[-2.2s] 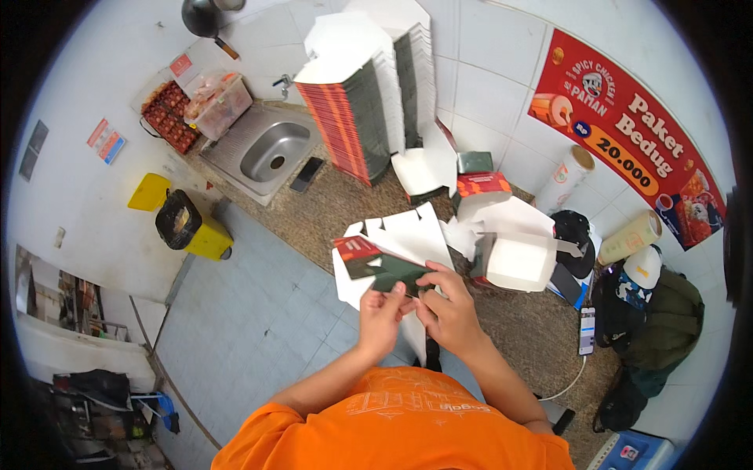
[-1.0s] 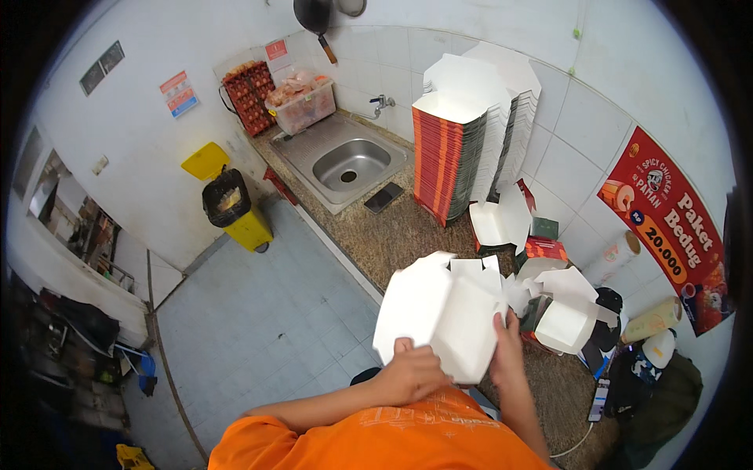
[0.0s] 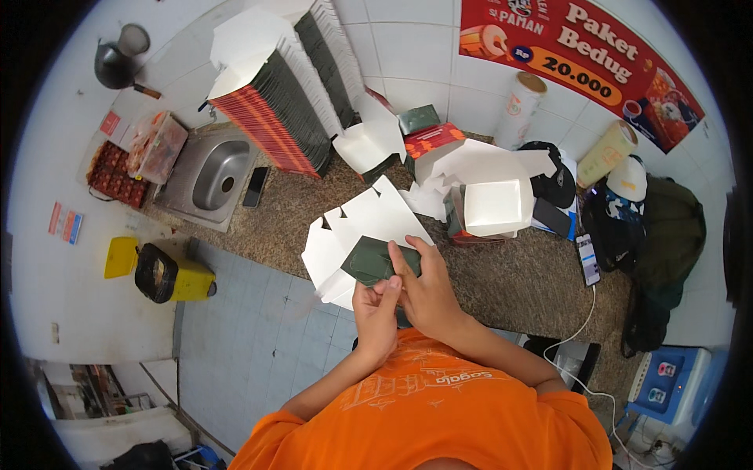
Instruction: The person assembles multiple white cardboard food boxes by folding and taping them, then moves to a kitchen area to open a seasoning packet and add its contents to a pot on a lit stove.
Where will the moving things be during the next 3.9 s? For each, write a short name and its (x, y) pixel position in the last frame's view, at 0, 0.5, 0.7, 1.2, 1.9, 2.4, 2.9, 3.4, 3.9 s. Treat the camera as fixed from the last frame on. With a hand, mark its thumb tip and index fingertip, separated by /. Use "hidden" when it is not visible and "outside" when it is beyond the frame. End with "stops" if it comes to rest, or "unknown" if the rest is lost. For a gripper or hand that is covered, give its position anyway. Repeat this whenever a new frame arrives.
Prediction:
red and green cardboard food box: (374, 266) (419, 292) (418, 279) (470, 251) (503, 196) stops
red and green cardboard food box: (371, 223) (371, 223) (371, 223) (371, 223) (381, 234) (364, 281) (377, 277) (411, 339) (424, 284)
left hand: (384, 274)/(398, 279) (384, 307)/(384, 287) (398, 309)/(390, 277) (404, 284)/(383, 257) (377, 226)/(370, 232) (353, 250)/(351, 238) (384, 281)/(387, 265) (386, 339)/(383, 338) (386, 358)/(387, 345)
right hand: (393, 283)/(389, 245) (436, 292)/(438, 269) (420, 303)/(421, 274) (510, 280)/(514, 272) (477, 264)/(482, 261) (373, 297)/(386, 278) (390, 293)/(393, 259) (400, 341)/(406, 328) (438, 238)/(436, 227)

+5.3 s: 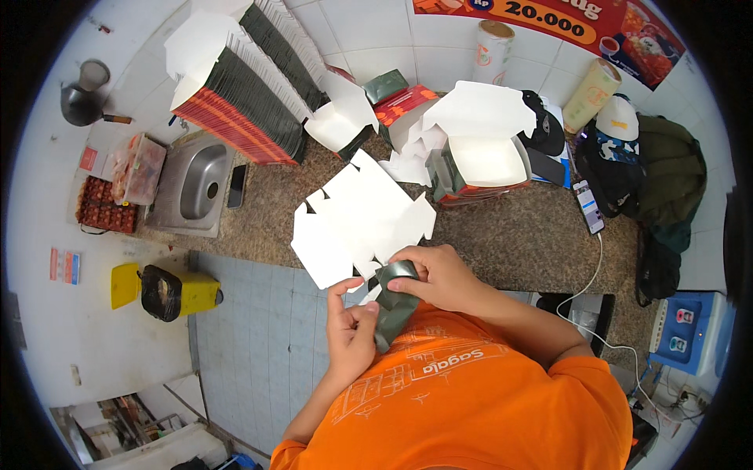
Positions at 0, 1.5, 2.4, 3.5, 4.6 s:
red and green cardboard food box: (394, 294) (491, 130) stops
red and green cardboard food box: (351, 217) (359, 205) (359, 230) (363, 240) (398, 266)
left hand: (373, 307)/(358, 279) (341, 189)/(347, 205) (371, 275)/(370, 276) (407, 338)/(389, 282) (379, 299)/(382, 302)
right hand: (394, 288)/(390, 263) (387, 265)/(400, 244) (375, 275)/(377, 215) (421, 203)/(409, 199) (410, 285)/(393, 236)

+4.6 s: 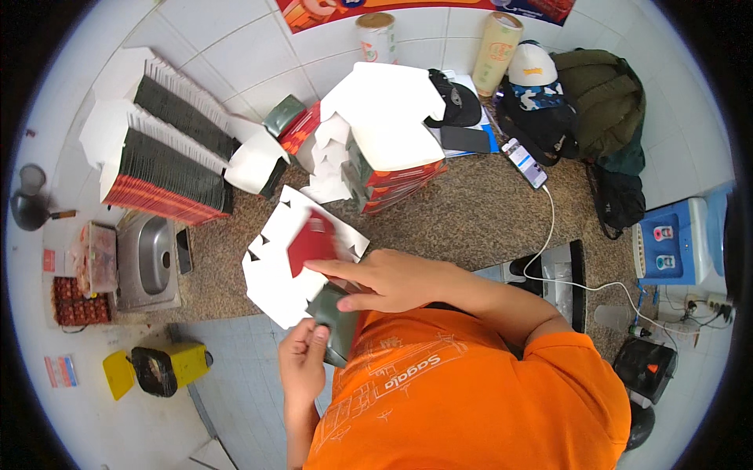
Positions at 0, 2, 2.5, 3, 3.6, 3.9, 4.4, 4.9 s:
red and green cardboard food box: (329, 294) (217, 185) stops
red and green cardboard food box: (280, 253) (274, 251) (278, 260) (335, 324) (271, 287) (289, 294) (279, 291) (345, 318)
left hand: (324, 329)/(329, 331) (259, 243)/(259, 237) (282, 265)/(284, 251) (330, 326)/(316, 315) (330, 329)/(320, 307) (259, 293)/(274, 281) (287, 304)/(276, 290) (323, 333)/(303, 312)
right hand: (346, 308)/(316, 266) (296, 291)/(304, 270) (295, 281)/(291, 254) (340, 305)/(340, 289) (313, 249)/(302, 230) (320, 320)/(286, 288) (309, 309)/(279, 268) (338, 319)/(318, 303)

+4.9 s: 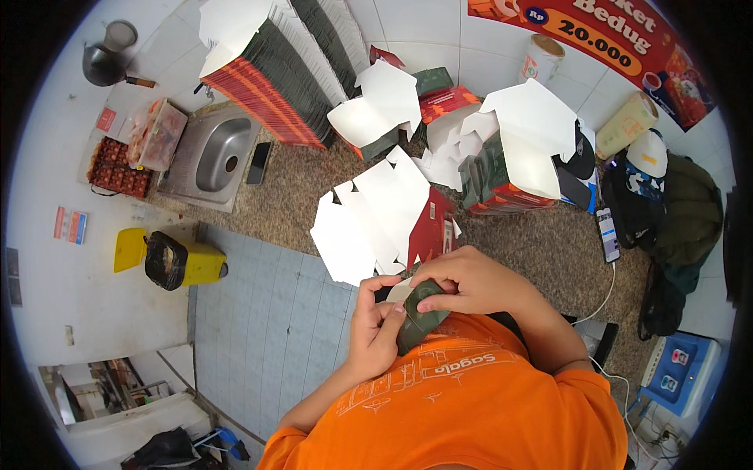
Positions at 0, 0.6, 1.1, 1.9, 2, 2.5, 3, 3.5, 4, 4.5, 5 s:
red and green cardboard food box: (419, 300) (400, 147) (375, 115) stops
red and green cardboard food box: (367, 217) (367, 217) (370, 219) (363, 222) (364, 225) (409, 309) (417, 313) (390, 275) (371, 262) (417, 289) (392, 257)
left hand: (399, 306)/(389, 278) (383, 252)/(363, 229) (412, 236)/(407, 233) (353, 215)/(368, 209) (358, 222)/(374, 217) (407, 295)/(407, 284) (414, 316)/(414, 307) (326, 272)/(379, 251) (385, 272)/(390, 257) (399, 300)/(399, 300) (399, 255)/(386, 216)
right hand: (426, 300)/(412, 277) (428, 190)/(408, 147) (455, 242)/(453, 223) (402, 267)/(406, 255) (401, 264)/(405, 255) (426, 287)/(426, 268) (431, 286)/(428, 274) (432, 312)/(414, 271) (405, 289)/(388, 255) (435, 271)/(430, 247) (422, 263)/(409, 222)

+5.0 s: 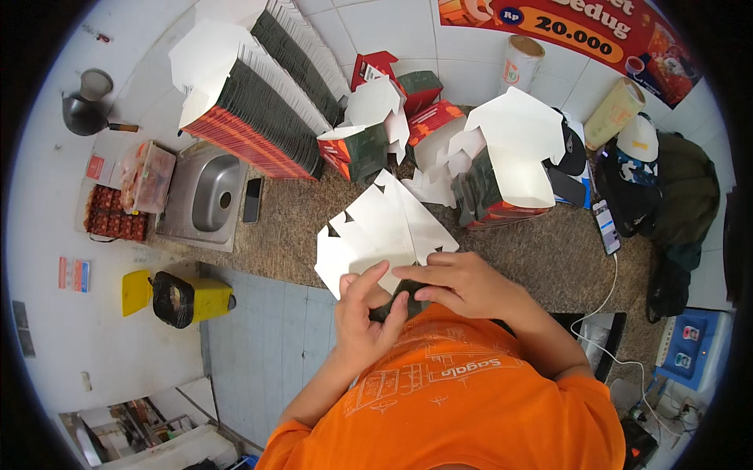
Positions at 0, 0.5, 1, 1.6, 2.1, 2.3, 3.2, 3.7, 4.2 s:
red and green cardboard food box: (394, 288) (358, 117) stops
red and green cardboard food box: (374, 223) (374, 223) (393, 249) (398, 305) (384, 368) (391, 374) (414, 373) (398, 335) (370, 396)
left hand: (399, 293)/(382, 261) (427, 252)/(404, 212) (406, 267)/(396, 267) (338, 240)/(348, 234) (339, 282)/(348, 269) (361, 285)/(364, 270) (403, 329)/(401, 323) (421, 363)/(418, 366) (355, 307)/(360, 292)
right hand: (422, 298)/(404, 260) (464, 276)/(463, 251) (465, 282)/(462, 264) (381, 305)/(396, 287) (394, 307)/(399, 303) (395, 304)/(399, 296) (420, 323)/(410, 304) (431, 248)/(438, 221) (408, 332)/(393, 302)

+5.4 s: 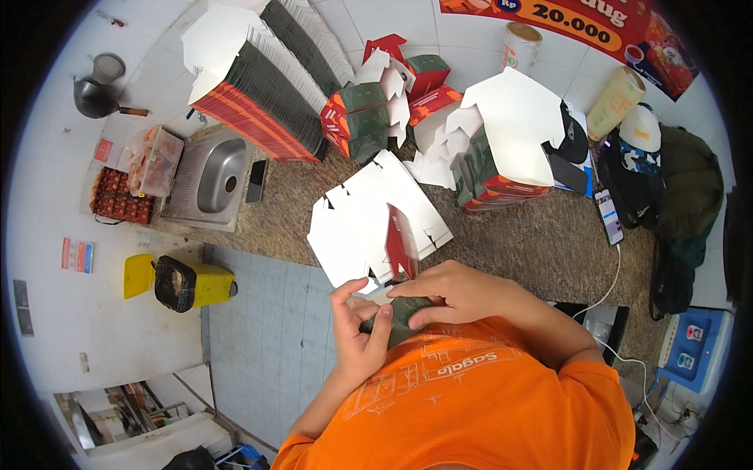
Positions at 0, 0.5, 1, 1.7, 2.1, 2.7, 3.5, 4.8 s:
red and green cardboard food box: (398, 305) (402, 46) (472, 77) stops
red and green cardboard food box: (367, 217) (367, 217) (385, 214) (370, 209) (348, 229) (401, 304) (362, 268) (405, 292)
left hand: (380, 308)/(361, 283) (419, 257)/(408, 229) (404, 240)/(383, 235) (327, 216)/(331, 202) (333, 242)/(333, 228) (389, 298)/(381, 288) (425, 322)/(423, 297) (391, 304)/(392, 296)
right hand: (416, 323)/(398, 290) (413, 165)/(403, 126) (428, 249)/(429, 237) (402, 225)/(405, 220) (376, 272)/(385, 265) (408, 281)/(410, 259) (459, 189)/(473, 155) (424, 271)/(423, 249)

